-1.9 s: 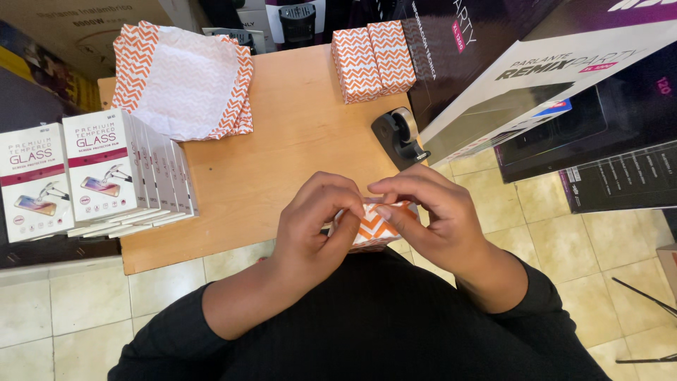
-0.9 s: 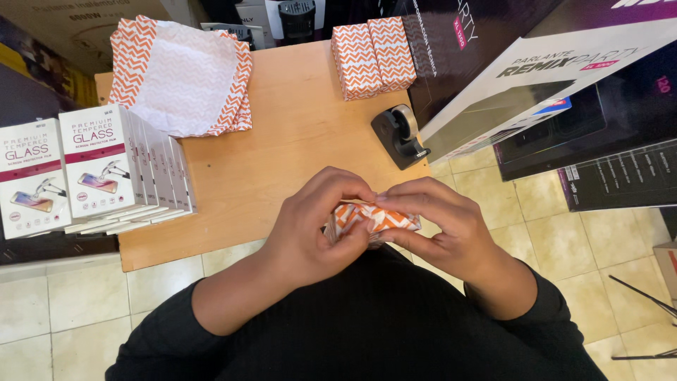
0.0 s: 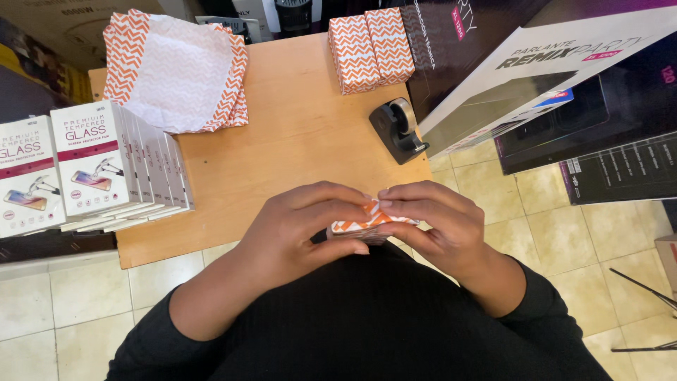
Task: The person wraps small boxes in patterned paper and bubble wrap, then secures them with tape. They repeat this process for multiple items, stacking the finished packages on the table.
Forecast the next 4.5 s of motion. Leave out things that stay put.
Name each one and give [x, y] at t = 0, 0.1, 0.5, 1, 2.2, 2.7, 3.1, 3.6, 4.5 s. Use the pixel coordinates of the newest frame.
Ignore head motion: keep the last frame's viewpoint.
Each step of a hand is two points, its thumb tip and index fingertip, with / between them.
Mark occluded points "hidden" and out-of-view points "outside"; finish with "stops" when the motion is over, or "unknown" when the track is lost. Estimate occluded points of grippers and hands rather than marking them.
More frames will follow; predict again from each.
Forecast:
small box wrapped in orange chevron paper: [370, 220] [372, 215] [358, 187] [332, 187] [308, 156] [333, 157] [337, 158] [338, 155] [344, 152]
left hand: [366, 241]/[370, 218] [360, 237]/[371, 218] [349, 235]/[367, 232] [315, 216]/[318, 211] [320, 188]/[315, 177] [320, 196]/[316, 198] [325, 200]/[320, 203] [336, 205]/[328, 203] [346, 200]/[345, 202]
right hand: [377, 223]/[381, 205] [377, 224]/[385, 208] [380, 231]/[392, 225] [400, 190]/[413, 161] [316, 168]/[314, 170] [397, 162]/[400, 149] [427, 143]/[427, 142] [432, 157]/[432, 161] [355, 203]/[369, 196]

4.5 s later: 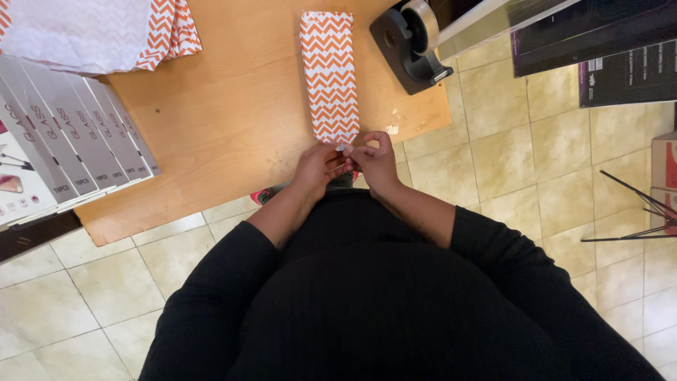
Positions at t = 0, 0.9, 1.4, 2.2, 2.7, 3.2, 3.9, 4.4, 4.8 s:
small box wrapped in orange chevron paper: [330, 79] [330, 83] [329, 83] [329, 85] [313, 92] [268, 95] [286, 128] [334, 225] [331, 274]
left hand: [337, 142]/[335, 143] [341, 146]/[336, 149] [328, 139]/[331, 145] [330, 144]/[333, 148] [291, 159]/[290, 153] [259, 130]/[245, 138] [263, 114]/[242, 103] [309, 270]/[311, 263] [321, 303]/[315, 299]
right hand: [348, 148]/[363, 136] [343, 150]/[346, 162] [340, 154]/[338, 149] [344, 148]/[345, 154] [343, 147]/[344, 145] [325, 125]/[317, 105] [292, 114]/[297, 72] [357, 223]/[355, 202] [375, 287]/[370, 278]

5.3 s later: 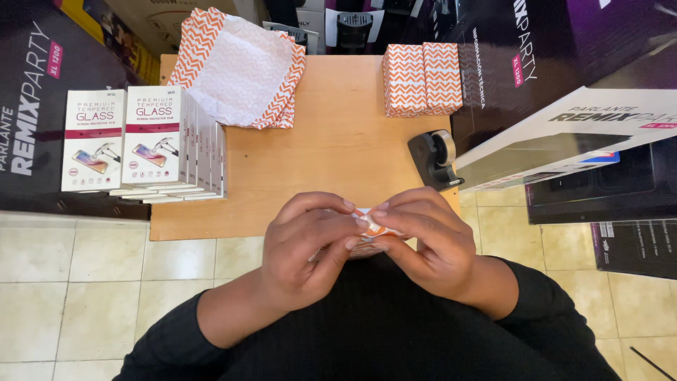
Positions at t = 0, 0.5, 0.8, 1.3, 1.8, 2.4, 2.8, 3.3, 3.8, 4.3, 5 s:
small box wrapped in orange chevron paper: [367, 230] [358, 240] [367, 240] [378, 247] [376, 260] [350, 235] [337, 219] [347, 212] [387, 216] [395, 210] [441, 213]
left hand: [355, 233]/[364, 226] [359, 248]/[360, 222] [364, 255]/[361, 246] [365, 266]/[362, 260] [370, 277]/[380, 257] [336, 240]/[326, 222] [310, 191]/[300, 174] [315, 195]/[315, 161] [370, 256]/[382, 233] [392, 252]/[399, 227] [446, 259]/[448, 235]
right hand: [373, 236]/[375, 216] [381, 248]/[377, 235] [377, 252]/[375, 236] [387, 262]/[395, 260] [390, 255]/[413, 252] [462, 148]/[464, 140] [453, 172]/[454, 173] [444, 197]/[442, 199] [426, 237]/[421, 215] [427, 238]/[429, 189] [450, 235]/[449, 185]

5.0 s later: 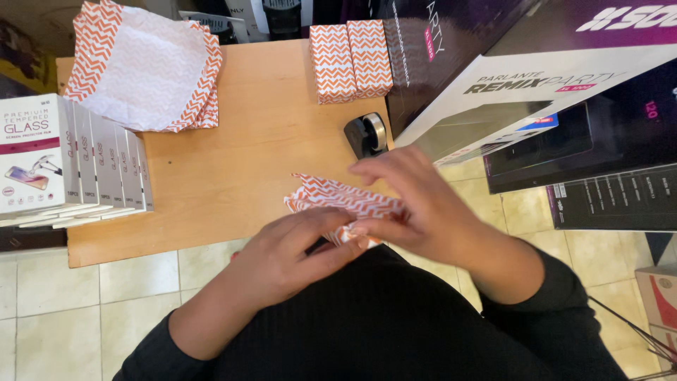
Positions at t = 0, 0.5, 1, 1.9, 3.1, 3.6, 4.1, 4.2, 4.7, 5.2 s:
small box wrapped in orange chevron paper: [344, 205] [335, 180] [308, 221] [54, 263] [44, 284] [130, 284] [182, 261] [184, 262] [184, 278] [192, 292]
left hand: [354, 253]/[353, 228] [361, 261]/[367, 261] [272, 245]/[232, 197] [100, 273]/[74, 277] [6, 291]/[8, 295] [125, 287]/[129, 291] [168, 278]/[171, 279] [170, 273]/[170, 276] [162, 287]/[181, 294] [176, 314]/[186, 304]
right hand: [352, 228]/[350, 175] [383, 172]/[359, 158] [319, 236]/[318, 200] [36, 306]/[95, 313] [100, 304]/[97, 280] [143, 316]/[130, 303] [204, 295]/[219, 287] [208, 298]/[222, 289] [225, 291]/[239, 266] [207, 320]/[209, 302]

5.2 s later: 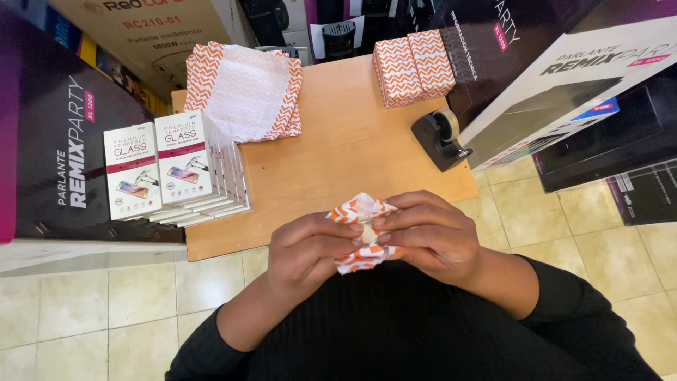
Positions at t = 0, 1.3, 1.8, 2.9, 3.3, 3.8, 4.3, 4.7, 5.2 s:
small box wrapped in orange chevron paper: [365, 234] [348, 220] [351, 211] [354, 221] [356, 226] stops
left hand: [353, 253]/[359, 246] [335, 225]/[342, 220] [350, 232]/[351, 228] [350, 243]/[347, 233] [347, 231]/[330, 217] [332, 223]/[328, 213] [335, 219]/[346, 226] [328, 218]/[336, 232] [364, 240]/[351, 231]
right hand: [384, 253]/[381, 240] [367, 236]/[354, 230] [362, 230]/[354, 218] [369, 243]/[378, 230] [372, 222]/[389, 198] [371, 216]/[366, 202] [376, 213]/[372, 221] [371, 219]/[382, 216] [372, 217]/[370, 209]

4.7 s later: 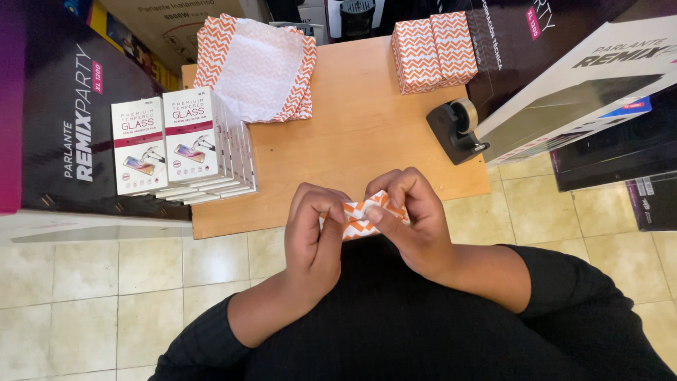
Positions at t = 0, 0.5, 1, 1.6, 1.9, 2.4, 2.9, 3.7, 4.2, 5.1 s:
small box wrapped in orange chevron paper: [365, 217] [364, 219] [360, 222] [360, 227] [353, 222] [364, 198] [358, 205] [360, 206] [395, 209] [393, 224]
left hand: [332, 206]/[339, 221] [367, 231]/[354, 222] [358, 228]/[352, 207] [356, 242]/[350, 238] [350, 238]/[345, 235] [359, 235]/[366, 236] [336, 235]/[340, 231] [329, 198]/[332, 188] [360, 222]/[370, 215] [382, 241]/[389, 237]
right hand: [376, 210]/[387, 207] [377, 208]/[376, 200] [372, 225]/[370, 207] [369, 234]/[371, 224] [368, 228]/[366, 215] [389, 223]/[394, 229] [493, 139]/[491, 138] [474, 163]/[476, 168] [436, 168]/[434, 168] [411, 230]/[385, 186]

